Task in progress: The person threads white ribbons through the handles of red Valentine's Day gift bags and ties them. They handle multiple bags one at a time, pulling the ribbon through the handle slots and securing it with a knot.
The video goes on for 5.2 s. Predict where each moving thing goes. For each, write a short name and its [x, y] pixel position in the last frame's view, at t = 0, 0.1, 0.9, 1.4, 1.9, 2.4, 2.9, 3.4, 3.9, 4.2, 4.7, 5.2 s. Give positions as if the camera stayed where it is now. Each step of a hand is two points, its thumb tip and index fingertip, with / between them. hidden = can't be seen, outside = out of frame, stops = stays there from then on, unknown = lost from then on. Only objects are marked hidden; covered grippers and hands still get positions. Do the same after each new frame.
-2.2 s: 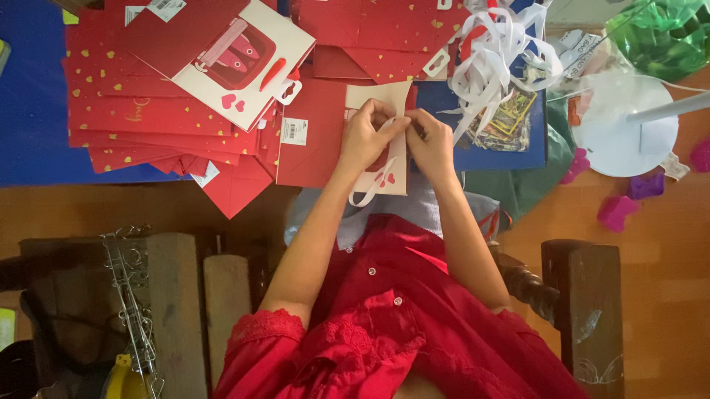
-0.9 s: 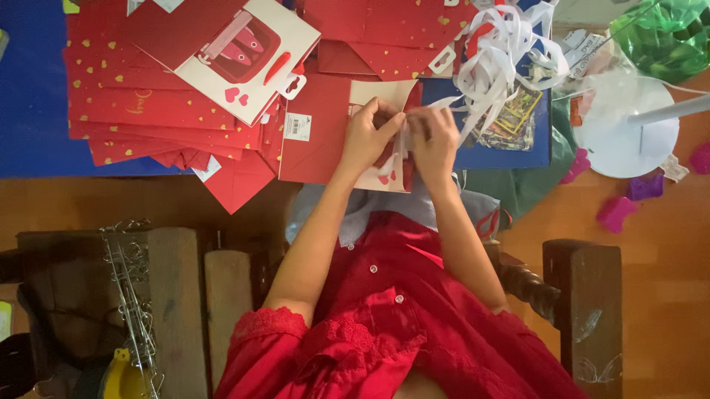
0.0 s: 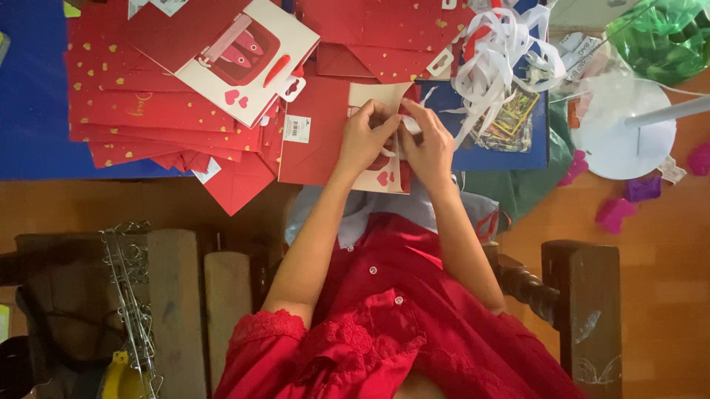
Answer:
red and cream gift bag with truck picture: [344, 134] [343, 133] [345, 133] [344, 134] [343, 130] [363, 137] [292, 61] [187, 70] stops
white ribbon: [395, 147] [403, 134] [419, 128] [403, 132] [387, 122] hidden hidden hidden [254, 63] stops
left hand: [397, 117]/[392, 118] [397, 116]/[392, 118] [401, 118]/[394, 122] [394, 120]/[382, 128] [378, 120]/[367, 134] [405, 147]/[399, 145] [378, 154]/[370, 155] [397, 153]/[386, 147] [418, 161]/[394, 130] [432, 75]/[423, 38] [443, 54]/[418, 8] [432, 43]/[410, 18]
right hand: [404, 128]/[407, 104] [406, 129]/[404, 111] [419, 115]/[419, 113] [417, 142]/[407, 129] [411, 171]/[405, 151] [428, 179]/[450, 127] [368, 82]/[393, 27] [421, 143]/[412, 133] [482, 135]/[480, 127] [447, 124]/[451, 102] [443, 124]/[448, 111] [445, 113]/[444, 111]

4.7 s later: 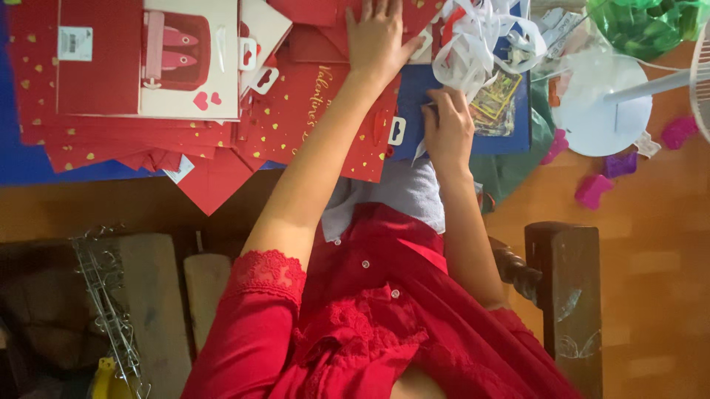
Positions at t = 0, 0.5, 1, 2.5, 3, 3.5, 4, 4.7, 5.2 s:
red Valentine's gift bag with gold lettering: [349, 11] [353, 18] [364, 26] [345, 95] [324, 113] [322, 114] [317, 112] [310, 115] [318, 119]
white ribbon: hidden hidden [421, 102] [406, 100] [394, 106] [384, 112] [360, 116] [349, 126] [355, 125]
left hand: [423, 35]/outside [411, 24]/outside [387, 79]/[375, 87] [377, 112]/[379, 111] [359, 119]/[363, 117] [356, 116]/[355, 111] [341, 109]/[345, 105] [296, 114]/[297, 106] [365, 133]/[356, 104]
right hand: [426, 109]/[431, 96] [427, 98]/[426, 95] [420, 86]/[420, 78] [393, 114]/[394, 108] [377, 127]/[377, 125] [379, 126]/[381, 121] [375, 126]/[377, 121] [376, 131]/[384, 128] [380, 140]/[381, 132]

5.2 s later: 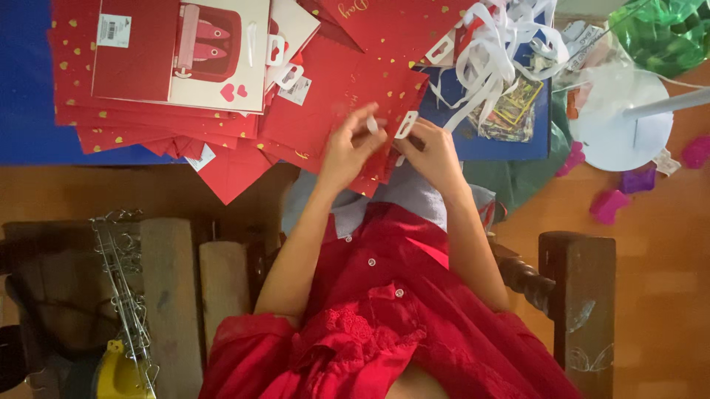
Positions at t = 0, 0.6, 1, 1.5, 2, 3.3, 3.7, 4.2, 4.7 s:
white ribbon: [373, 125] [361, 124] [368, 122] [363, 113] [355, 123] [375, 137] [378, 135] [369, 131] [365, 147]
left hand: [382, 134]/[375, 104] [347, 114]/[343, 105] [384, 134]/[380, 108] [381, 135]/[383, 130] [356, 115]/[355, 102] [380, 147]/[381, 143] [388, 148]/[383, 127] [385, 140]/[385, 135] [372, 121]/[368, 101]

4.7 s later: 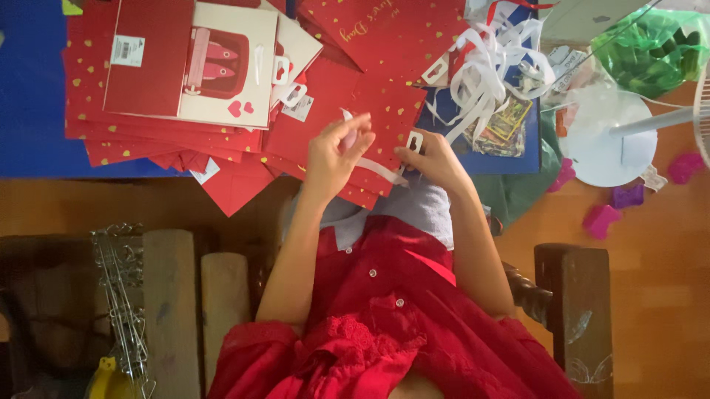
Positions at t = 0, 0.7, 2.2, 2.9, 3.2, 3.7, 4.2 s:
white ribbon: [364, 162] [366, 135] [410, 160] [437, 169] [440, 165] [464, 158] [452, 158]
left hand: [371, 137]/[367, 118] [368, 121]/[353, 87] [387, 171]/[393, 123] [389, 164]/[379, 108] [393, 175]/[387, 107] [398, 175]/[390, 127] [389, 147]/[382, 144]
right hand: [398, 151]/[397, 143] [417, 128]/[423, 103] [396, 164]/[392, 154] [389, 165]/[391, 157] [394, 171]/[391, 160] [428, 146]/[432, 144] [409, 151]/[412, 146]

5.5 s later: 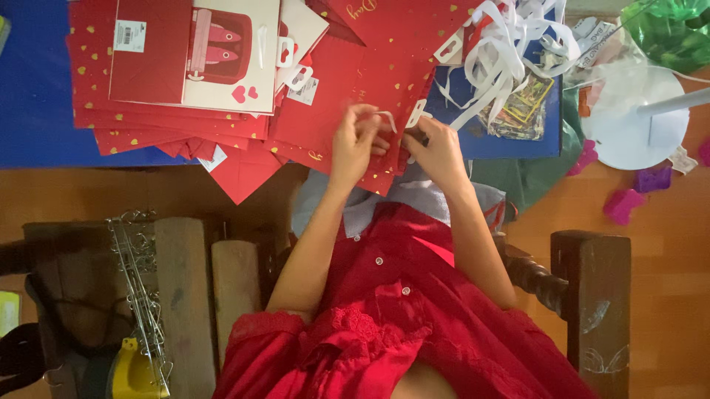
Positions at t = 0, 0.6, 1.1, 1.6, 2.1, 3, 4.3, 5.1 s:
white ribbon: [386, 117] [381, 119] [382, 116] [374, 116] [372, 121] [393, 117] [347, 117] [382, 131]
left hand: [376, 117]/[374, 110] [379, 114]/[380, 118] [391, 126]/[387, 107] [362, 108]/[367, 106] [373, 112]/[378, 109] [394, 136]/[393, 130] [305, 77]/[321, 68] [364, 58]/[354, 10]

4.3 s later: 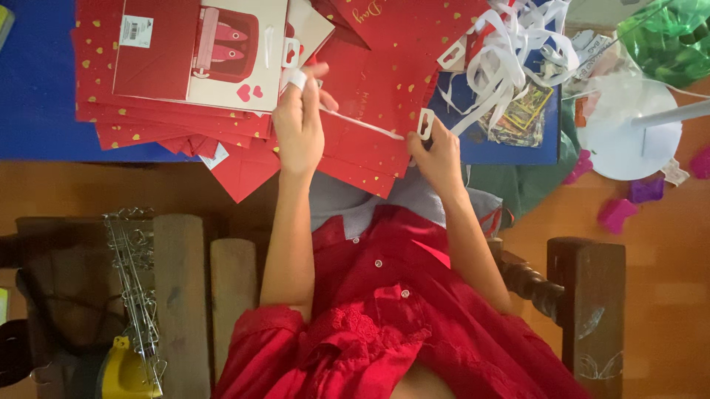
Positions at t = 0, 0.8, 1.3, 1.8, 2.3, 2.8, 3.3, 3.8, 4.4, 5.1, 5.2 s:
white ribbon: [349, 120] [385, 133] [377, 162] [371, 179] [371, 181] [379, 164] [380, 164] [380, 164] [387, 154] [399, 113] [410, 105]
left hand: [309, 79]/[325, 71] [370, 61]/[361, 14] [388, 97]/[394, 117] [390, 100]/[384, 119] [393, 101]/[389, 120] [404, 89]/[394, 101] [399, 88]/[390, 107] [394, 96]/[394, 97] [415, 105]/[400, 100] [408, 118]/[402, 99] [403, 115]/[404, 103]
right hand: [412, 132]/[412, 121] [412, 135]/[412, 129] [410, 137]/[415, 113] [409, 140]/[420, 100] [408, 139]/[417, 99] [408, 141]/[412, 100] [414, 110]/[408, 89] [413, 109]/[420, 101] [416, 105]/[425, 83] [426, 100]/[426, 97] [434, 98]/[432, 97]

